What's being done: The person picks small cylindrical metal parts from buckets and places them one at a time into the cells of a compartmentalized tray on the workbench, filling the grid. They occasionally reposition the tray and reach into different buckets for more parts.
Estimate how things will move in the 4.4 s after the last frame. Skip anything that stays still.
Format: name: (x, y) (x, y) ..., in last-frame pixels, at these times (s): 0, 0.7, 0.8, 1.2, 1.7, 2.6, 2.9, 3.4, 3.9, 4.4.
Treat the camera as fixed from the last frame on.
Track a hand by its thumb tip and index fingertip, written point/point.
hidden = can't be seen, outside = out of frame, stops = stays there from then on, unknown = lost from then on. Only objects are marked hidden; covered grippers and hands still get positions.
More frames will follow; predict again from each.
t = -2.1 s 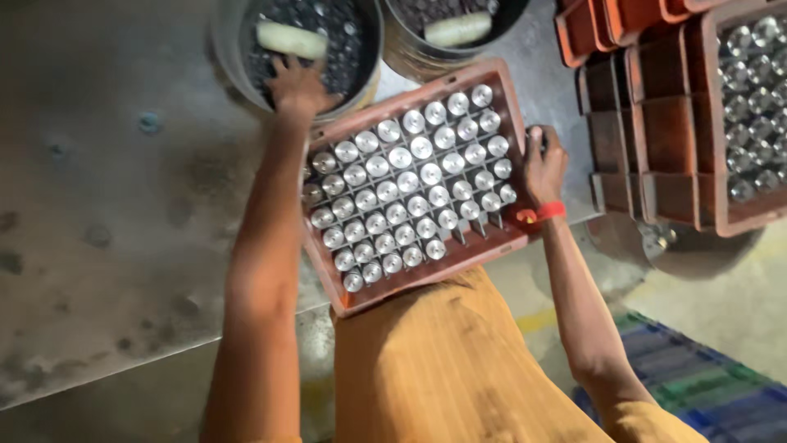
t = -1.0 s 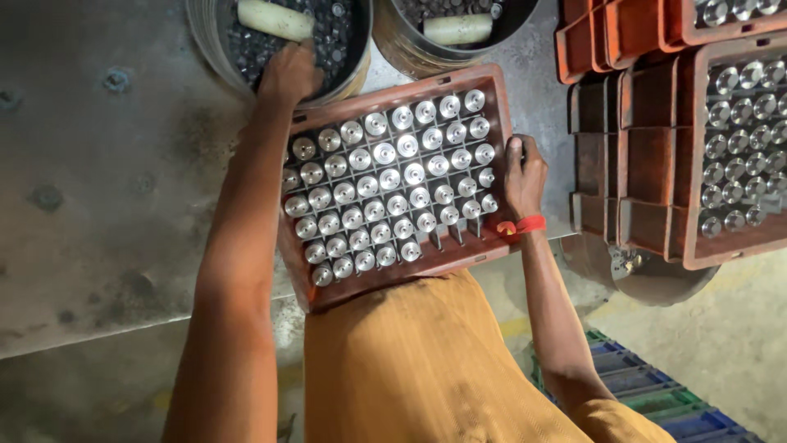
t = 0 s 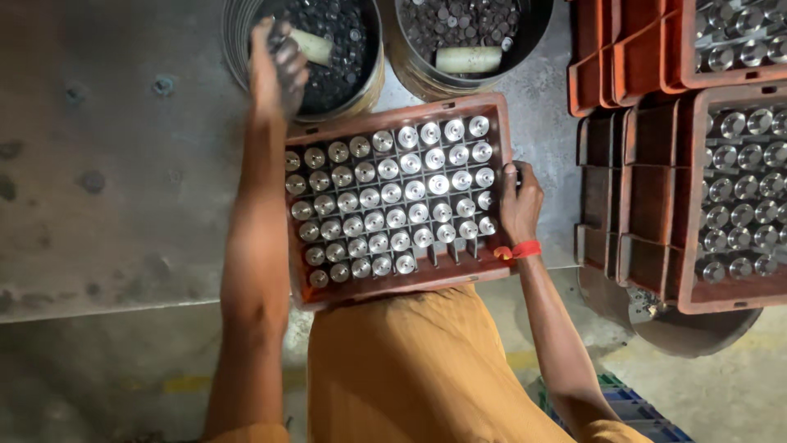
handful of small dark metal parts: (285, 59) (346, 252) (342, 253) (333, 262) (302, 264) (309, 262) (303, 260) (313, 272) (318, 256) (319, 275)
left hand: (263, 6)/(287, 18) (346, 238)/(359, 242) (343, 241)/(353, 246) (327, 242)/(340, 246) (291, 247)/(302, 239) (296, 247)/(307, 240) (287, 239)/(302, 223) (299, 256)/(308, 251) (311, 249)/(315, 228) (304, 262)/(318, 253)
right hand: (510, 165)/(511, 165) (348, 247)/(344, 237) (346, 247)/(341, 236) (331, 246)/(331, 240) (332, 161)/(328, 152) (341, 178)/(329, 169) (335, 186)/(329, 162) (342, 209)/(335, 197) (345, 227)/(341, 216) (360, 230)/(346, 218)

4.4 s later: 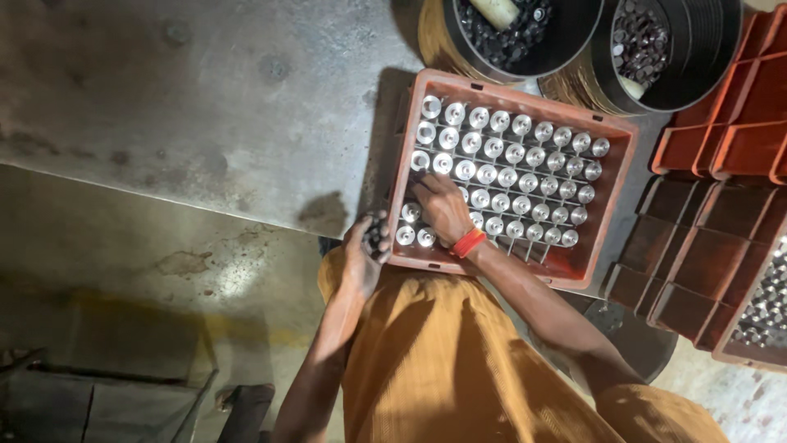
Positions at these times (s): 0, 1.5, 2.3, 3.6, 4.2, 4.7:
handful of small dark metal parts: (375, 235) (374, 241) (396, 241) (425, 251) (414, 248) (425, 250)
left hand: (365, 216)/(381, 213) (366, 222)/(382, 218) (419, 238)/(416, 214) (431, 236)/(436, 228) (414, 224)/(431, 227) (421, 228)/(433, 225)
right hand: (424, 205)/(416, 188) (417, 241)/(416, 226) (423, 248)/(420, 227) (442, 247)/(441, 235) (450, 257)/(441, 233) (469, 251)/(472, 237)

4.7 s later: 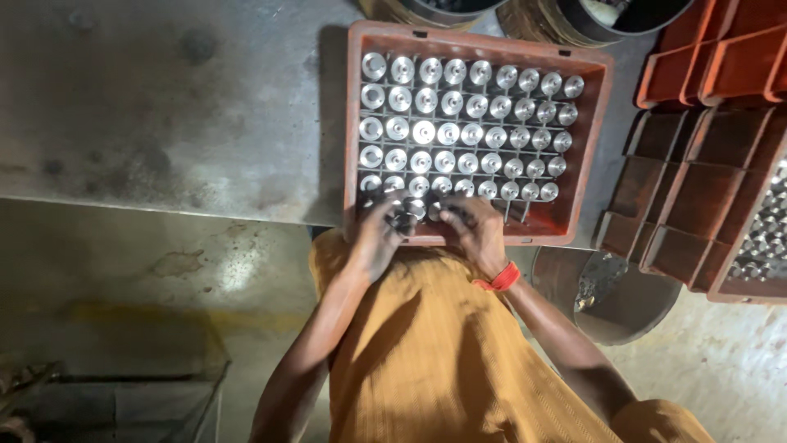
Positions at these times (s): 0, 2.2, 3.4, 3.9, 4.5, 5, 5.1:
handful of small dark metal parts: hidden hidden outside (391, 201) (370, 214) (362, 223) (370, 220)
left hand: (391, 199)/(406, 193) (342, 119)/(321, 133) (350, 107)/(322, 108) (382, 174)/(400, 169) (360, 192)/(377, 184) (352, 196)/(369, 194) (368, 198)/(381, 187)

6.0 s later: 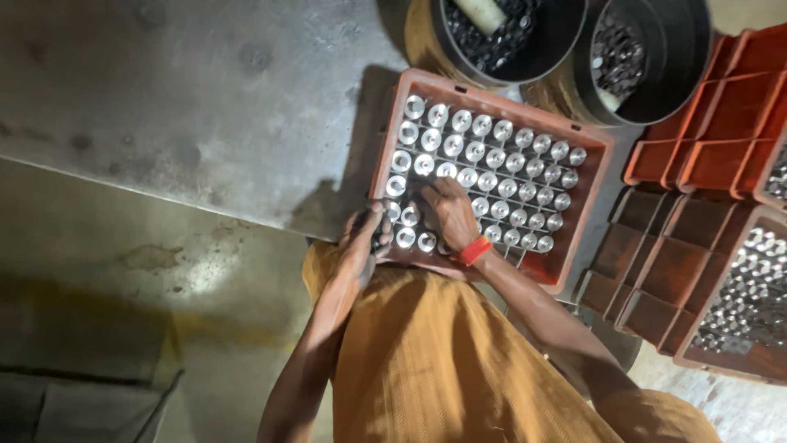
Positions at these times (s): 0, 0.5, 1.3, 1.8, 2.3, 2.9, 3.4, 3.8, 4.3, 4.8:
handful of small dark metal parts: (379, 234) (378, 244) (396, 237) (370, 234) (389, 222) (375, 230) (398, 238) (384, 251) (395, 245) (391, 246)
left hand: (377, 207)/(387, 206) (377, 216)/(392, 218) (409, 226)/(406, 207) (357, 205)/(370, 214) (402, 212)/(402, 204) (371, 209)/(385, 204) (405, 227)/(405, 209) (380, 225)/(390, 229) (406, 226)/(409, 216) (385, 217)/(400, 225)
right hand: (421, 208)/(423, 189) (420, 209)/(419, 196) (409, 233)/(397, 233) (433, 151)/(430, 141) (400, 230)/(400, 208) (437, 120)/(433, 115) (419, 234)/(404, 229) (438, 240)/(433, 223) (429, 233)/(432, 214) (441, 214)/(442, 204)

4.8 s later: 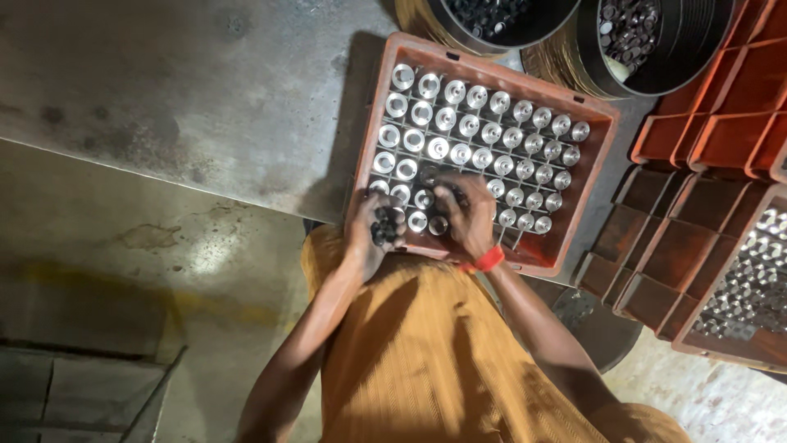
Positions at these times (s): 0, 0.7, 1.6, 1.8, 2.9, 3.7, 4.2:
handful of small dark metal parts: (385, 225) (388, 218) (400, 214) (383, 213) (382, 218) (385, 226) (382, 224)
left hand: (378, 195)/(394, 203) (398, 204)/(406, 198) (402, 197)/(402, 177) (380, 188)/(394, 189) (385, 187)/(400, 191) (391, 203)/(400, 200) (377, 195)/(387, 202)
right hand: (437, 192)/(439, 182) (408, 218)/(403, 206) (410, 204)/(401, 208) (440, 163)/(440, 158) (468, 107)/(462, 91) (438, 207)/(434, 201) (446, 225)/(440, 200)

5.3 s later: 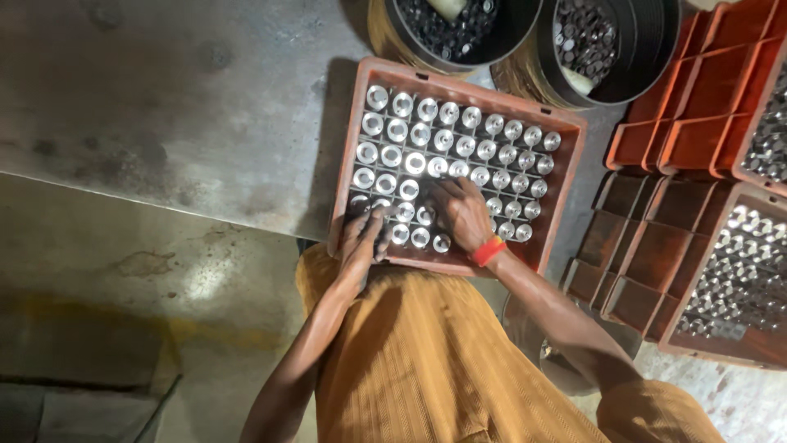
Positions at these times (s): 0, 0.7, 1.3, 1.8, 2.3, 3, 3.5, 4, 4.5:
handful of small dark metal parts: (375, 240) (371, 238) (376, 235) (373, 234) (360, 235) (357, 229) hidden hidden hidden
handful of small dark metal parts: hidden hidden hidden hidden hidden (498, 1) (408, 237) (405, 222) (377, 229)
left hand: (386, 214)/(398, 211) (374, 214)/(377, 215) (390, 223)/(393, 217) (381, 213)/(382, 210) (361, 212)/(366, 209) (356, 203)/(364, 203) (401, 208)/(422, 206) (400, 199)/(414, 201) (373, 206)/(385, 215)
right hand: (437, 213)/(428, 191) (447, 182)/(435, 169) (446, 164)/(450, 150) (449, 141)/(447, 133) (430, 71)/(414, 37) outside (398, 229)/(405, 225) (455, 172)/(452, 169) (452, 115)/(447, 109)

